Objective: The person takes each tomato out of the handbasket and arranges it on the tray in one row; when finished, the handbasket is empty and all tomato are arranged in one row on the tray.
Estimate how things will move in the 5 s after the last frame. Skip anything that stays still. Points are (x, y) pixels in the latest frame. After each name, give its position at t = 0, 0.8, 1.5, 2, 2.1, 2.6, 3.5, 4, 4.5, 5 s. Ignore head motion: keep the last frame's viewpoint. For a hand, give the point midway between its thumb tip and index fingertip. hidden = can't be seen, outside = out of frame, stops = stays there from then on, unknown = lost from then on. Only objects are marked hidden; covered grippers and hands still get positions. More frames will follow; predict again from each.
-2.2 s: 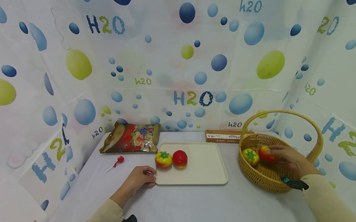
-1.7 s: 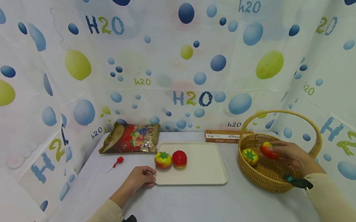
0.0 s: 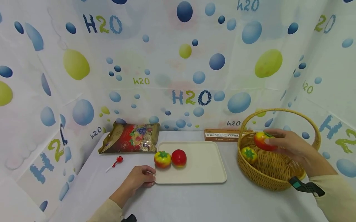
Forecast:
red and yellow tomato with green stem: (265, 141) (250, 141) (233, 140) (225, 141) (222, 142) (212, 145) (205, 146) (199, 150) (196, 154) (194, 156)
right hand: (259, 136) (245, 135) (226, 135) (217, 136) (214, 138) (206, 140) (198, 142) (193, 147) (190, 150) (188, 152)

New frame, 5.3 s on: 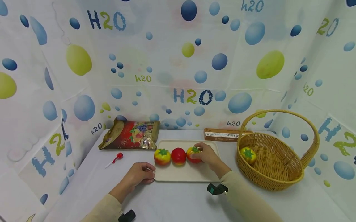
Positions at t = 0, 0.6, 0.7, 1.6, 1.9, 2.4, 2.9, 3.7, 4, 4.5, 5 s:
right hand: (188, 151) (188, 152) (188, 152) (208, 138) (227, 129) (265, 121) (266, 126) (248, 143) (245, 148) (243, 153) (243, 153)

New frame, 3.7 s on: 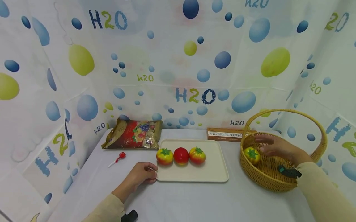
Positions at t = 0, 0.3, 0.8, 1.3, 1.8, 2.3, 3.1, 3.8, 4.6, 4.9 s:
mostly yellow tomato with green stem: (252, 155) (252, 155) (251, 155) (251, 156) (251, 151) (255, 147) (257, 142) (242, 140) (222, 142) (219, 146)
right hand: (252, 143) (249, 148) (247, 153) (247, 153) (248, 149) (252, 144) (254, 138) (239, 137) (219, 140) (217, 143)

